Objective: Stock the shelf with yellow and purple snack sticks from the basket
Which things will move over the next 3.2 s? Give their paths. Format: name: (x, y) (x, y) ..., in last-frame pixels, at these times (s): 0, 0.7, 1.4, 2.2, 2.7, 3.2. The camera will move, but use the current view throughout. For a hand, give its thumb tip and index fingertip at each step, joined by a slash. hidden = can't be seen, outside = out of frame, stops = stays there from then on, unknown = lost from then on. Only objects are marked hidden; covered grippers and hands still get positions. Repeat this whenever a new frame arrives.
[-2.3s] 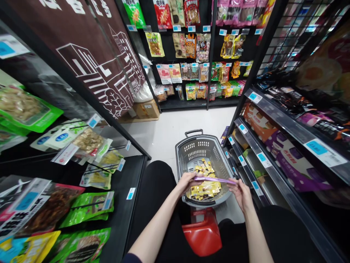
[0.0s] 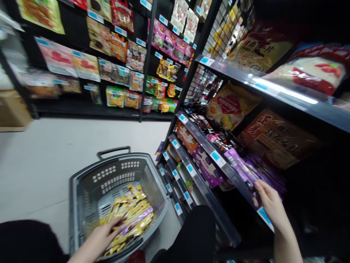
purple snack stick: (242, 167) (139, 234) (129, 250) (142, 218) stops
left hand: (127, 222)/(130, 217) (124, 242)/(127, 232) (131, 249)/(133, 237) (117, 225)/(125, 216) (126, 221)/(124, 233) (116, 214)/(122, 229)
right hand: (252, 182)/(247, 187) (147, 237)/(148, 234) (137, 250)/(137, 252) (165, 213)/(160, 212) (162, 209)/(162, 218) (167, 207)/(162, 213)

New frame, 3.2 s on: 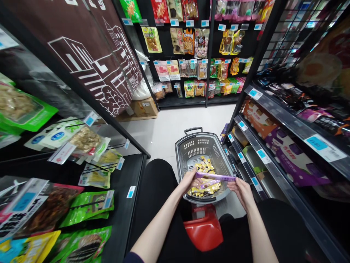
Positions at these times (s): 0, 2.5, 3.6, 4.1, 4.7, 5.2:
purple snack stick: (215, 177) (212, 183) stops
purple snack stick: hidden outside (215, 187) (211, 189) (210, 187) (213, 192)
left hand: (199, 168)/(203, 179) (200, 183)/(200, 181) (209, 189)/(208, 183) (209, 183)/(206, 181) (209, 180)/(204, 181) (208, 187)/(208, 186)
right hand: (236, 179)/(231, 181) outside (220, 194)/(218, 189) (220, 192)/(215, 192) (221, 189)/(218, 194) (222, 191)/(223, 200)

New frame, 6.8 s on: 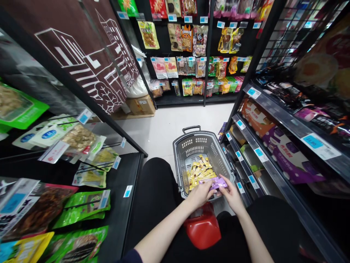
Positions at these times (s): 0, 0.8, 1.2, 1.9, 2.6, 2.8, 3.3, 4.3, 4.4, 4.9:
left hand: (215, 190)/(215, 187) (211, 187)/(212, 187) (212, 187)/(214, 185) (219, 189)/(218, 193) (213, 202)/(218, 198) (209, 203)/(218, 197) (211, 191)/(210, 191) (203, 178)/(203, 173) (198, 185)/(197, 175) unknown
right hand: (220, 186)/(219, 174) (218, 184)/(215, 176) (219, 184)/(214, 180) (220, 182)/(218, 184) (237, 176)/(235, 178) (237, 177)/(235, 178) (234, 182)/(235, 175) (232, 177)/(230, 176) (232, 177)/(232, 174) outside

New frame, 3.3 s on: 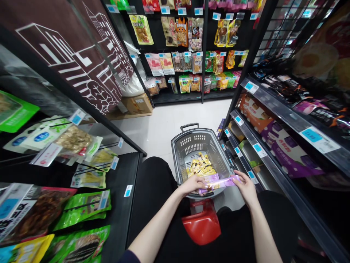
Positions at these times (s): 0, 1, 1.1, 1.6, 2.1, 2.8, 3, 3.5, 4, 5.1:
purple snack stick: (219, 184) (214, 175) (209, 180) stops
purple snack stick: hidden hidden hidden outside outside (217, 177) (218, 177) (219, 182) (211, 197) (217, 172)
left hand: (209, 188)/(209, 189) (202, 175)/(202, 171) (196, 183)/(195, 173) unknown
right hand: (233, 179)/(233, 172) (230, 173)/(229, 172) (231, 173)/(231, 171) outside outside (230, 183)/(229, 174) (232, 182)/(232, 175) (227, 180)/(227, 179) (224, 177)/(224, 181) (236, 174)/(233, 179)

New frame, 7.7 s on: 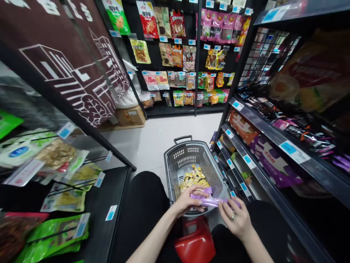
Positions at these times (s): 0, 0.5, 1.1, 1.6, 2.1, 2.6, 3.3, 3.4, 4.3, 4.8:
purple snack stick: (212, 201) (214, 195) (216, 195) (219, 202) (216, 209) (210, 214) (216, 194) (215, 192) (210, 186) (217, 187)
left hand: (202, 201)/(205, 188) (204, 203)/(206, 194) (206, 198)/(208, 195) (206, 208)/(211, 205) (213, 210)/(215, 209) (216, 215)/(214, 214) (202, 190)/(204, 190) (199, 184)/(201, 186) (200, 188)/(198, 192) (202, 188)/(201, 190)
right hand: (223, 209)/(217, 203) (227, 196)/(229, 187) (228, 193)/(230, 190) (230, 192)/(232, 191) (226, 195)/(230, 188) (222, 194)/(222, 194) (232, 190)/(232, 188) (234, 190)/(231, 189) (232, 186)/(232, 187) (234, 187)/(234, 186)

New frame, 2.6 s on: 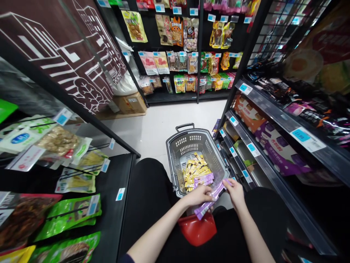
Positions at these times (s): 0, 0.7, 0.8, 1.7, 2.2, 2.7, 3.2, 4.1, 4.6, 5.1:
purple snack stick: (211, 199) (218, 181) (217, 179) (212, 174) (219, 174) (219, 178) (216, 178) (200, 158) stops
left hand: (217, 200)/(215, 200) (204, 177)/(205, 177) (200, 172)/(202, 173) (201, 175)/(199, 178) (204, 175)/(202, 177) (202, 177)/(203, 172) (201, 173)/(202, 172) (196, 184)/(198, 181) unknown
right hand: (223, 181)/(223, 181) (234, 177)/(234, 175) (236, 177)/(232, 176) (233, 174)/(233, 174) (236, 175)/(236, 174) (237, 178)/(238, 176) (239, 177)/(236, 176) outside outside outside

